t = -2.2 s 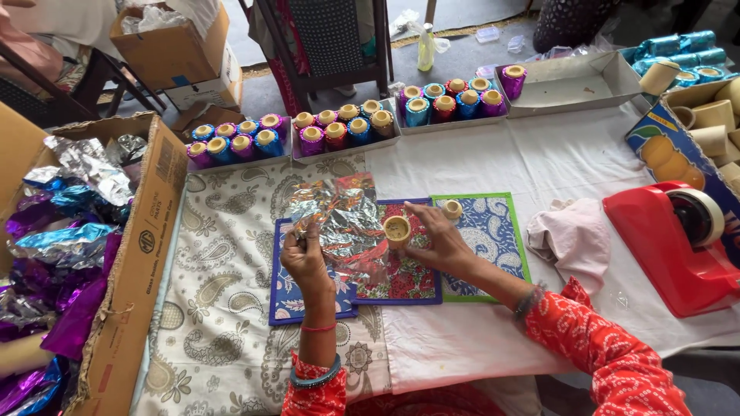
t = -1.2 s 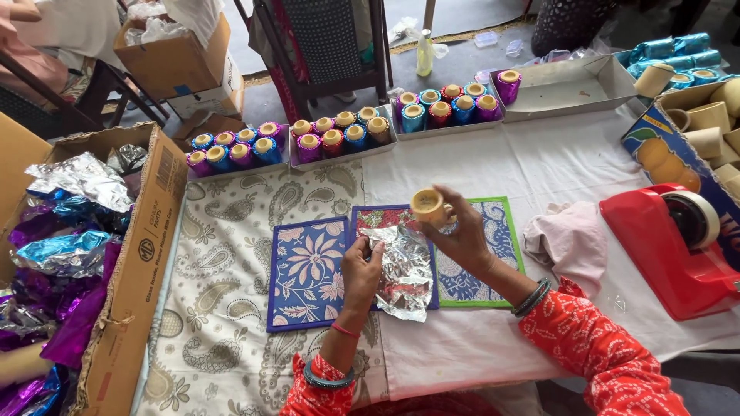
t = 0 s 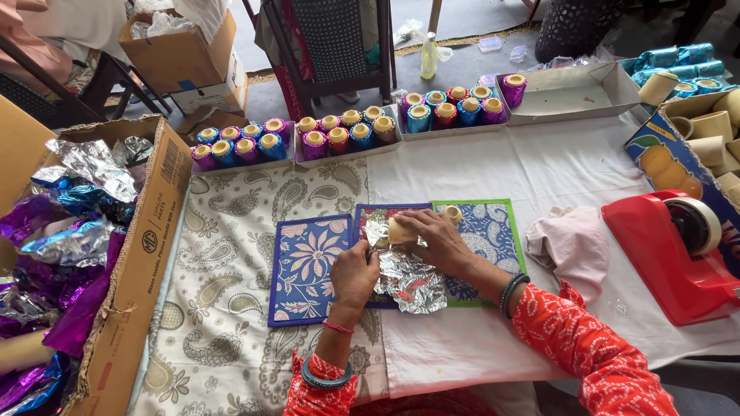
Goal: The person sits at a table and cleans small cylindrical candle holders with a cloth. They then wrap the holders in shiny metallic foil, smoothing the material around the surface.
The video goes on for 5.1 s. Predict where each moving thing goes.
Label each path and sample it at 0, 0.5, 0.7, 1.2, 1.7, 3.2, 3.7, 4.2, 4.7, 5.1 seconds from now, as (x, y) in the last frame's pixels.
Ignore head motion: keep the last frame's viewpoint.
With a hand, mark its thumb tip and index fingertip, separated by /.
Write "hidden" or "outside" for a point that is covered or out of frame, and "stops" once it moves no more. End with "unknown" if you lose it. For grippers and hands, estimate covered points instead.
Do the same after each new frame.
beige cylindrical candle holder: (402, 230) (401, 233) (400, 234) (402, 239) (403, 241) (402, 246) (404, 250) (403, 250) hidden hidden
blue and silver foil sheet: (407, 270) (412, 277) (411, 275) (414, 274) (415, 274) (414, 273) (414, 269) (412, 265) (412, 259) (419, 257)
left hand: (376, 251)/(369, 255) (400, 244)/(385, 225) (394, 243)/(385, 228) (401, 251)/(390, 238) (400, 252)/(389, 229) (403, 257)/(382, 216) (420, 262)/(402, 220) (414, 259)/(396, 219) (416, 257)/(405, 232) (417, 246)/(403, 221)
right hand: (403, 248)/(398, 215) (400, 252)/(394, 219) (413, 225)/(410, 204) (416, 225)/(413, 216) (418, 223)/(417, 220) (412, 236)/(408, 231) (416, 244)/(413, 238) (421, 246)/(417, 242) (421, 238)/(421, 234) (417, 240)/(413, 228)

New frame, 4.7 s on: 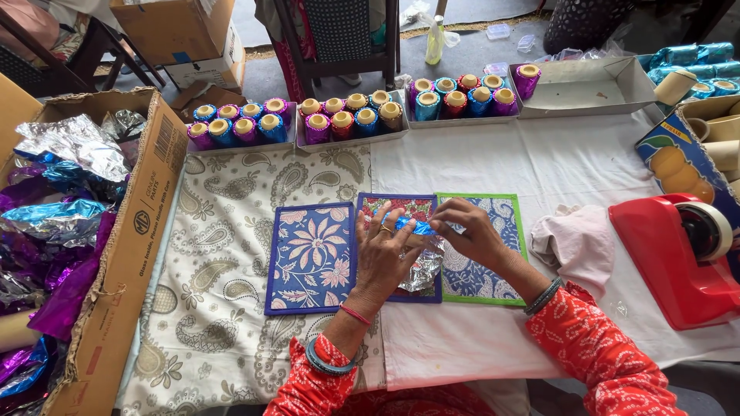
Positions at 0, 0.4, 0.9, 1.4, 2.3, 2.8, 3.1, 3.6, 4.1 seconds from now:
blue and silver foil sheet: (420, 252) (427, 250) (421, 247) (421, 245) (420, 242) stops
left hand: (423, 250)/(414, 224) (425, 239)/(412, 212) (410, 235)/(407, 214) (414, 240)/(410, 223) (407, 238)/(403, 226) (406, 242)/(400, 209) (409, 243)/(414, 211) (407, 245)/(403, 213) (408, 247)/(402, 217)
right hand: (430, 231)/(431, 226) (426, 233)/(422, 220) (425, 233)/(423, 225) (423, 235)/(426, 221) (418, 235)/(417, 217) (419, 241)/(422, 220) (418, 242)/(419, 218) stops

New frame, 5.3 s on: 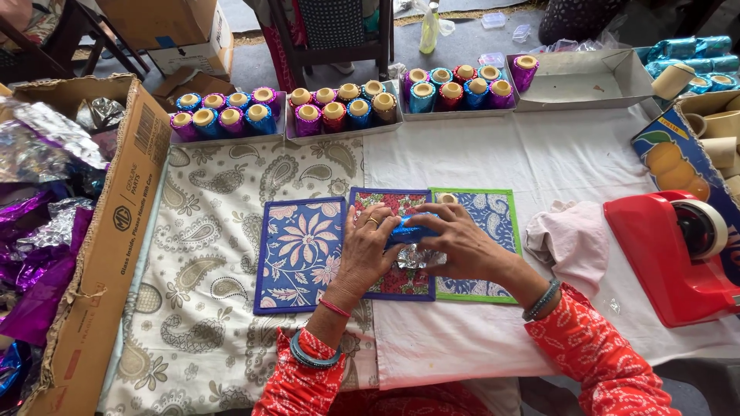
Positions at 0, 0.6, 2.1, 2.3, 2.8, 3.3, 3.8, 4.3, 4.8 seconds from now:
blue and silver foil sheet: (409, 237) (403, 231) (403, 238) (402, 236) (415, 236) (412, 235) (403, 226) (413, 220) (405, 223)
left hand: (403, 248)/(399, 220) (403, 248)/(398, 220) (409, 247)/(403, 223) (406, 244)/(404, 226) (407, 243)/(405, 229) (405, 239)/(404, 231) (385, 219)/(380, 199) (428, 241)/(415, 214) (430, 238)/(404, 221)
right hand: (419, 274)/(413, 252) (422, 264)/(416, 257) (415, 239)/(417, 236) (415, 240)/(417, 236) (428, 221)/(430, 210) (407, 242)/(406, 222) (412, 235)/(408, 214) (436, 217)/(424, 210) (427, 229)/(421, 215)

